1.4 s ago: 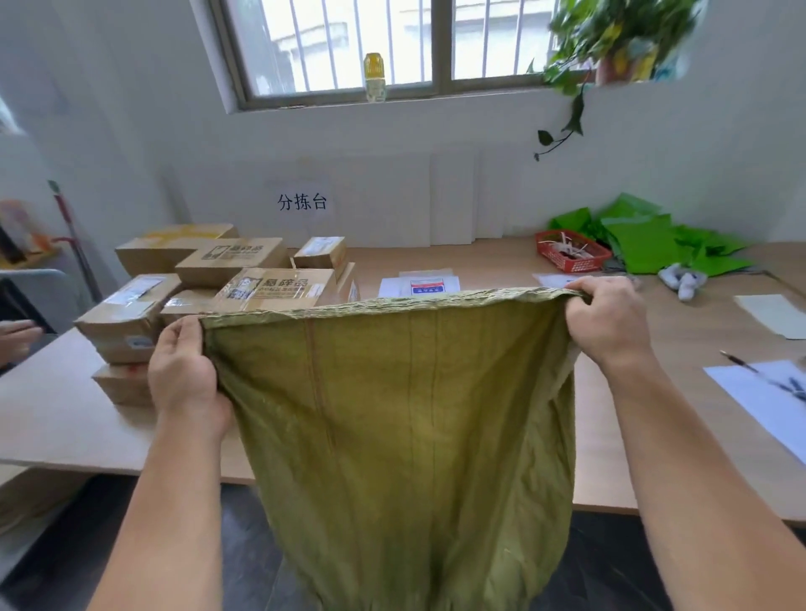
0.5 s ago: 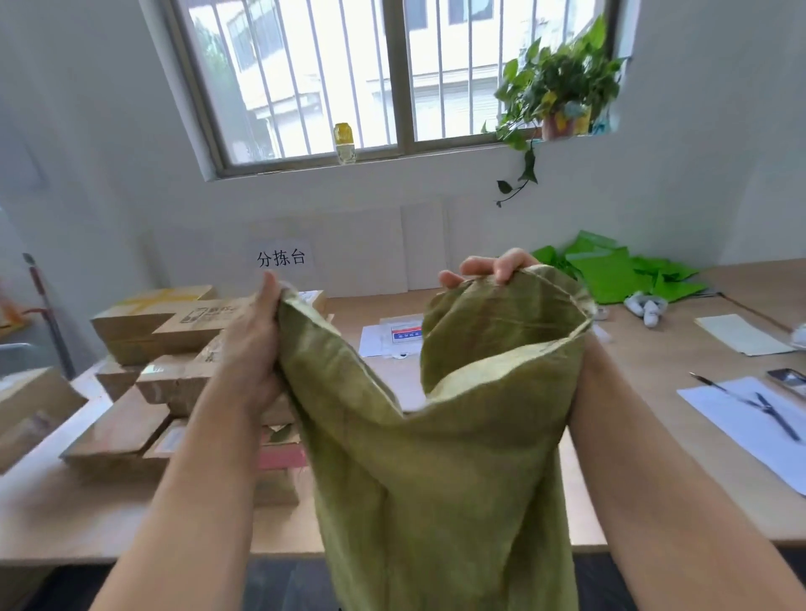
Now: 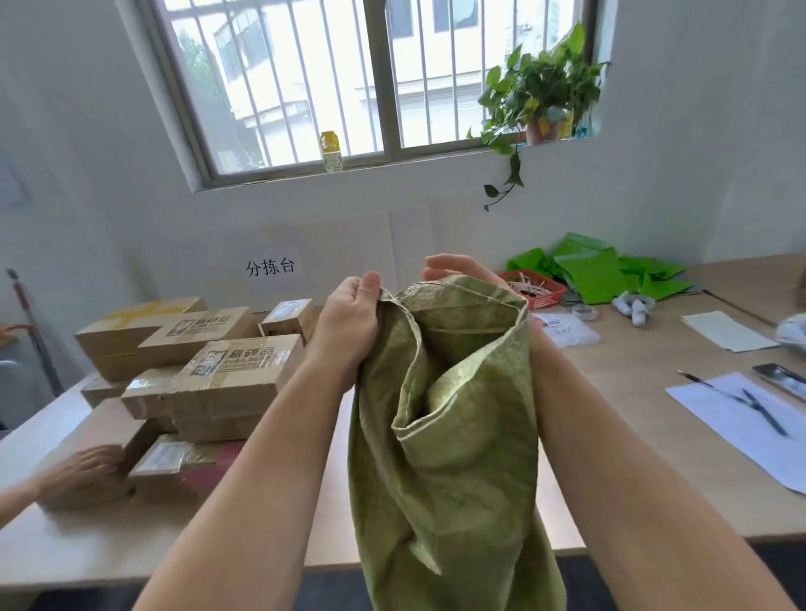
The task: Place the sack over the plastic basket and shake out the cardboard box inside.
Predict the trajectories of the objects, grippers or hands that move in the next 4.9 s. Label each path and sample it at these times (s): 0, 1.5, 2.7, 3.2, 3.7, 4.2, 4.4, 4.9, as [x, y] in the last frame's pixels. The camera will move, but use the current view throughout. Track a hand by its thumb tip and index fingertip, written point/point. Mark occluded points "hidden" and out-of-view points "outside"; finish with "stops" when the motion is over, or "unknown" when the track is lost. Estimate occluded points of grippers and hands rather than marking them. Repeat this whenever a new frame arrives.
green woven sack: [447, 441] [420, 421] [423, 446] [412, 456] [438, 452] [398, 469] [412, 468] [435, 449]
left hand: [371, 266]/[385, 297] [334, 351]/[345, 345] [321, 360]/[323, 355] [324, 346]/[299, 331] [321, 388]/[336, 358] [303, 380]/[321, 380] [324, 391]/[317, 375] [366, 401]/[320, 322]
right hand: [459, 295]/[442, 298] [468, 287]/[482, 290] [476, 307]/[494, 291] [475, 348]/[488, 310] [485, 322]/[503, 296] [470, 391]/[460, 353] [476, 362]/[469, 356] [486, 321]/[507, 309]

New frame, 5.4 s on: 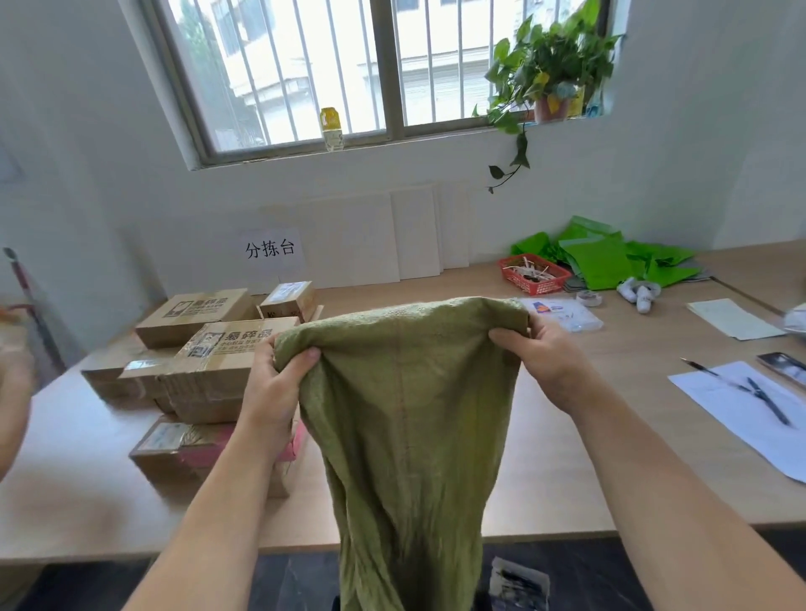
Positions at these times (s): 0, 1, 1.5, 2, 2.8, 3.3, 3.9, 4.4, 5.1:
green woven sack: [409, 441] [430, 452] [426, 438] [405, 439] [420, 440] [429, 395] [423, 437] [413, 447] [437, 425]
left hand: [318, 349]/[301, 333] [320, 354]/[286, 325] [339, 357]/[327, 320] [315, 334]/[314, 324] [316, 345]/[318, 348] [348, 383]/[325, 327] [309, 330]/[288, 321] [302, 366]/[317, 368] [349, 388]/[335, 324]
right hand: [491, 334]/[486, 320] [498, 339]/[492, 309] [499, 318]/[518, 283] [492, 340]/[496, 305] [478, 352]/[492, 279] [504, 311]/[510, 299] [465, 360]/[491, 269] [459, 381]/[475, 269] [496, 333]/[506, 299]

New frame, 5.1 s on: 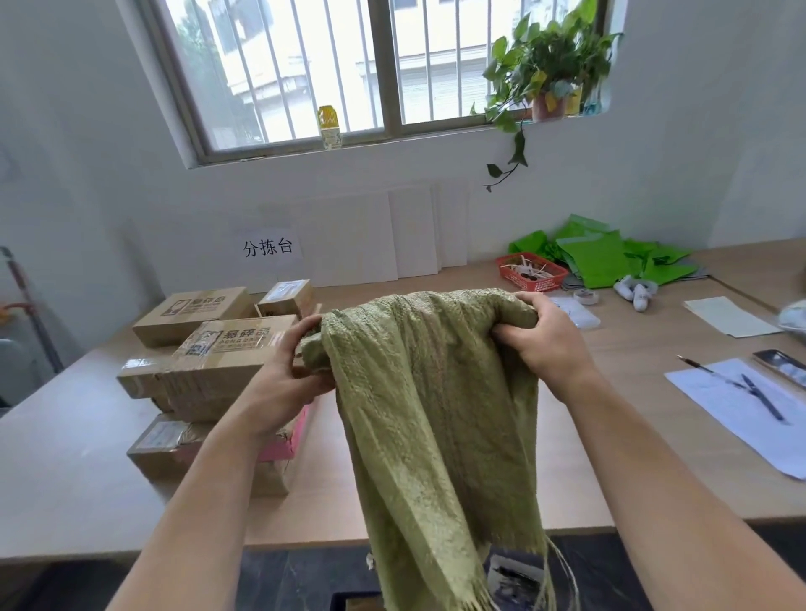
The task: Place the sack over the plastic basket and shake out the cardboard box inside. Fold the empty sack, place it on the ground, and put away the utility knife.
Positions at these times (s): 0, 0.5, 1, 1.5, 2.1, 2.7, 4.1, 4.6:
green woven sack: [435, 422] [413, 437] [401, 382] [420, 373] [400, 375] [394, 359] [366, 371] [413, 420]
left hand: [347, 386]/[333, 321] [309, 359]/[323, 358] [277, 319]/[318, 341] [329, 373]/[311, 313] [313, 382]/[329, 359] [290, 385]/[299, 332] [275, 377]/[251, 339] [318, 439]/[324, 396]
right hand: [493, 330]/[503, 296] [480, 340]/[507, 266] [485, 342]/[507, 262] [502, 319]/[533, 252] [474, 386]/[478, 279] [505, 329]/[494, 262] [468, 373]/[464, 354] [519, 424]/[522, 383]

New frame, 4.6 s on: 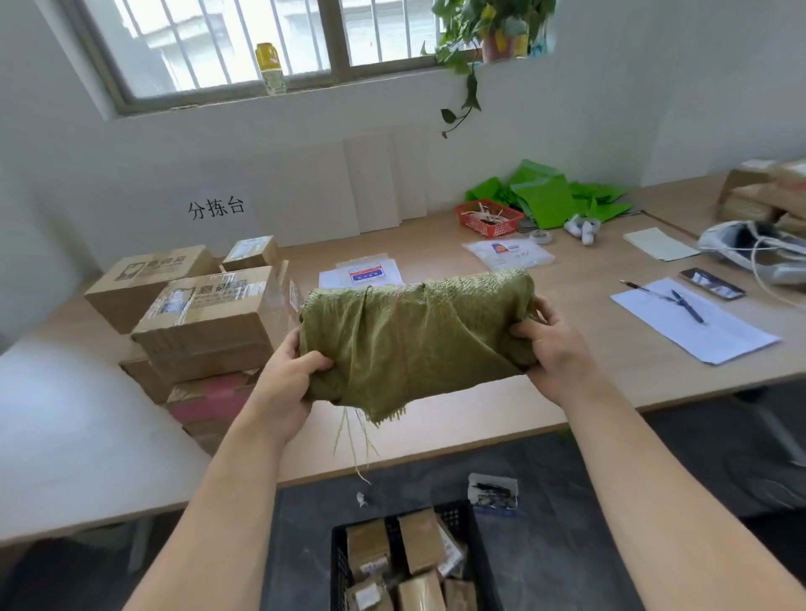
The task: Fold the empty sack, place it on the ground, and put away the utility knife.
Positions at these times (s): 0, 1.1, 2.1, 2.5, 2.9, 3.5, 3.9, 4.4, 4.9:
green woven sack: [416, 338] outside outside outside outside outside outside outside outside
black and green utility knife: hidden hidden outside outside outside outside [517, 606] outside [623, 591]
left hand: [329, 364]/[328, 326] outside outside outside outside outside outside outside [594, 577]/[628, 585]
right hand: [510, 330]/[509, 296] [648, 597]/[633, 587] outside outside outside outside outside outside outside/[608, 591]

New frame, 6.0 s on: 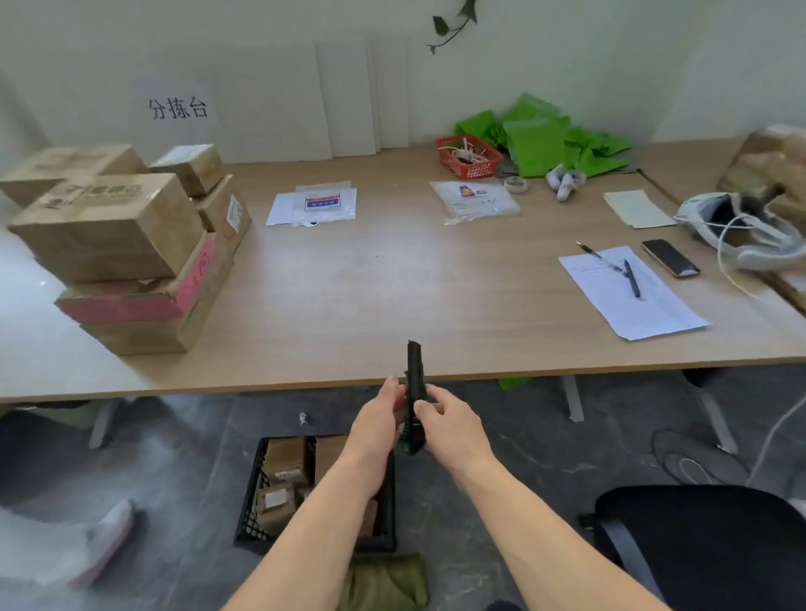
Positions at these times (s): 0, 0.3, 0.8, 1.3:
black and green utility knife: [414, 397] [416, 345] [433, 305] [428, 314]
left hand: [392, 383]/[420, 392] [400, 334]/[427, 347] [421, 298]/[437, 313] [420, 298]/[428, 323]
right hand: [417, 402]/[413, 387] [424, 350]/[410, 340] [442, 308]/[428, 303] [436, 315]/[426, 317]

